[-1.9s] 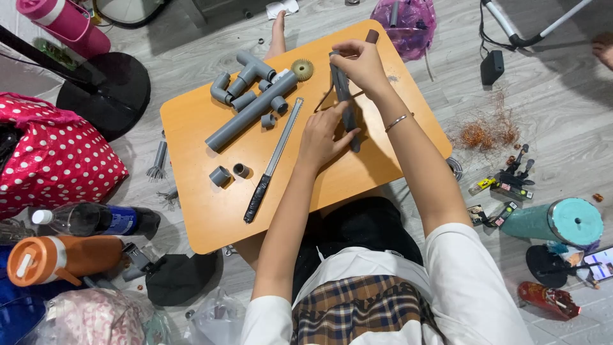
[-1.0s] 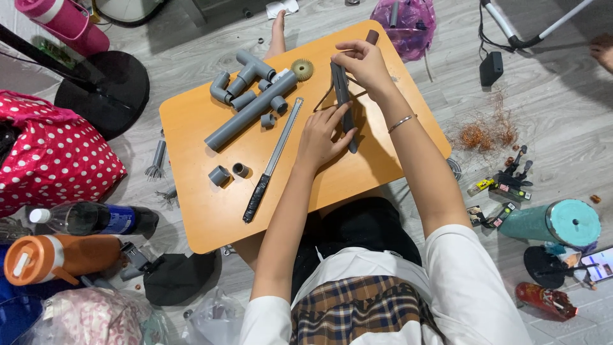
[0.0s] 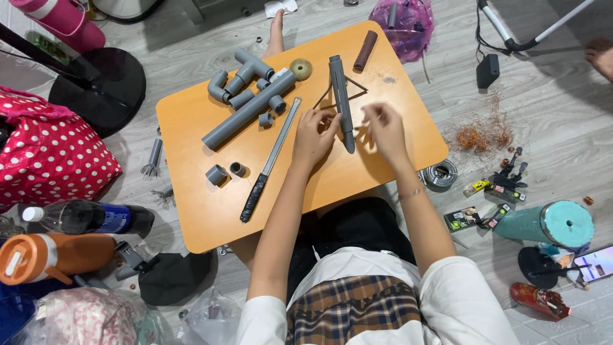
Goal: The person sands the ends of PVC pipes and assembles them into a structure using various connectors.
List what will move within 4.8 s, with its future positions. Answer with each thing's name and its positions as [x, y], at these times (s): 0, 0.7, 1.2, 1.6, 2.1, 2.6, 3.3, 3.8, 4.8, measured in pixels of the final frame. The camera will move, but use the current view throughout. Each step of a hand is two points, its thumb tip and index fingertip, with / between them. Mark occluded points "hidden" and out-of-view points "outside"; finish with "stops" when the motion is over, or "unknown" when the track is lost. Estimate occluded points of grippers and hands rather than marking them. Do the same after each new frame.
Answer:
left hand: [342, 117]/[334, 118] [347, 111]/[342, 114] [345, 111]/[341, 114] [342, 109]/[340, 109] [341, 110]/[340, 111] [342, 110]/[341, 111] [342, 110]/[340, 111] [341, 110]/[328, 102] [344, 128]/[340, 120]
right hand: [366, 109]/[365, 109] [341, 154]/[357, 144] [340, 156]/[354, 152] [345, 161]/[354, 143] [337, 162]/[352, 139] [340, 165]/[349, 157] [341, 170]/[351, 163] [333, 144]/[354, 129] [337, 78]/[343, 57]

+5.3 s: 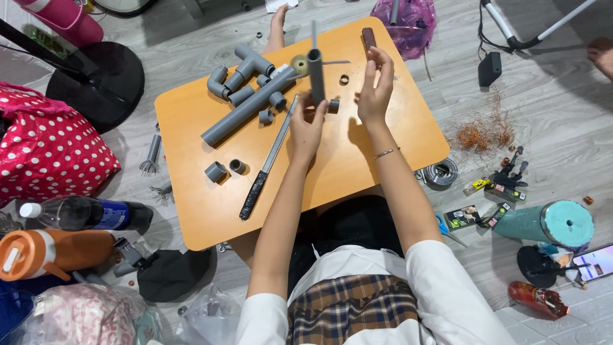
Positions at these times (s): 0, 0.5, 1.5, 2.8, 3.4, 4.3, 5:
gray slit PVC pipe with splayed prongs: [316, 79] [297, 94] [310, 99] [300, 99] [286, 98] [288, 93] [316, 95]
short gray PVC sleeve: [332, 105] [335, 105] [347, 108] stops
left hand: [325, 103]/[317, 91] [314, 98]/[305, 88] [324, 112]/[312, 92] [306, 109]/[298, 82] [311, 98]/[300, 84] [312, 96]/[307, 94] [329, 107]/[323, 106]
right hand: [370, 62]/[368, 49] [325, 111]/[328, 100] [323, 99]/[321, 92] [339, 77]/[350, 62] [338, 79]/[345, 65] [338, 79]/[345, 66] [347, 76]/[354, 67]

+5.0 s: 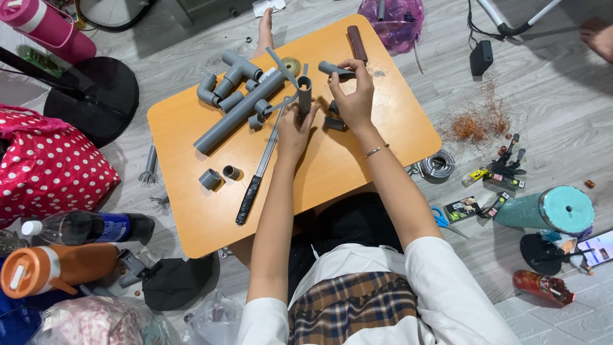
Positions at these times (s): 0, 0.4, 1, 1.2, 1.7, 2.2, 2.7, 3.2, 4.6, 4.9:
gray slit PVC pipe with splayed prongs: [305, 97] [307, 98] [306, 98] [304, 101] [306, 97] [307, 98] [306, 101] [306, 97] [315, 100] [325, 97]
narrow gray PVC pipe with slanted tip: [336, 70] [344, 56] [317, 61] [309, 73] [309, 81] [310, 86] [307, 86] [308, 78] [327, 79] [322, 88]
right hand: [333, 76]/[339, 66] [337, 58]/[342, 47] [307, 66]/[309, 55] [298, 80]/[302, 68] [304, 93]/[305, 69] [302, 96]/[311, 66] [289, 98]/[314, 64] [296, 96]/[319, 69] [316, 91]/[330, 65] [342, 81]/[364, 56]

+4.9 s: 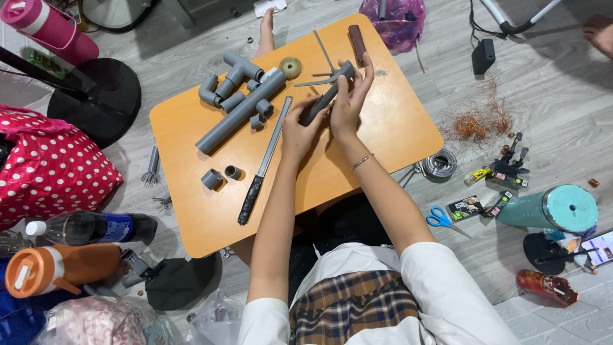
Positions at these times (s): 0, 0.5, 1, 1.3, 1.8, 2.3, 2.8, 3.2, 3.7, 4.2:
gray slit PVC pipe with splayed prongs: [326, 96] [344, 95] [346, 90] [336, 68] [330, 66] [334, 63] [358, 59] [361, 59] [354, 60] [340, 64]
narrow gray PVC pipe with slanted tip: [323, 87] [317, 100] [311, 112] [303, 104] [304, 108] [307, 104] [311, 91] [313, 88] [308, 89] [302, 93]
left hand: [325, 112]/[318, 100] [327, 119]/[321, 101] [324, 116]/[318, 101] [313, 106]/[304, 92] [317, 108]/[303, 89] [315, 107]/[305, 93] [307, 104]/[303, 92] [305, 103]/[301, 90] stops
right hand: [342, 79]/[364, 54] [373, 78]/[389, 57] [376, 79]/[375, 58] [332, 84]/[336, 59] [321, 81]/[324, 66] [322, 78]/[326, 68] [351, 64]/[353, 56] [356, 64]/[357, 59] [347, 67]/[352, 55] [327, 77]/[334, 59]

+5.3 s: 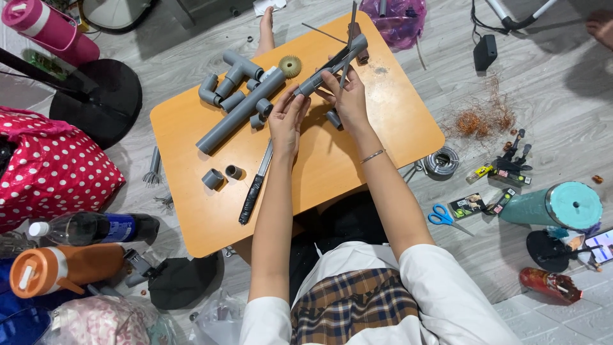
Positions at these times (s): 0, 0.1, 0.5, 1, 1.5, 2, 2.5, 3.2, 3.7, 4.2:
right hand: [324, 74]/[329, 58] [324, 75]/[330, 57] [324, 76]/[329, 58] [320, 80]/[323, 61] [321, 80]/[320, 65] stops

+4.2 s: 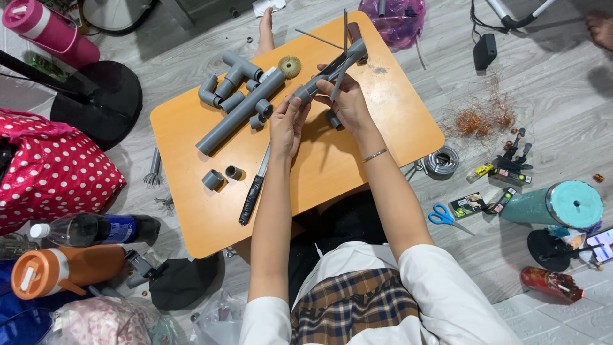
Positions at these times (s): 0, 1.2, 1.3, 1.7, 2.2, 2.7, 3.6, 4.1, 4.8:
gray slit PVC pipe with splayed prongs: [334, 68] [335, 67] [335, 67] [332, 67] [331, 66] [332, 66] [330, 70] [330, 66] [316, 54]
left hand: [297, 100]/[299, 88] [296, 96]/[294, 96] [290, 93]/[298, 102] [285, 94]/[302, 114] [284, 93]/[302, 114] [280, 94]/[302, 115] [275, 95]/[296, 120] [280, 93]/[300, 118] [315, 105]/[324, 106]

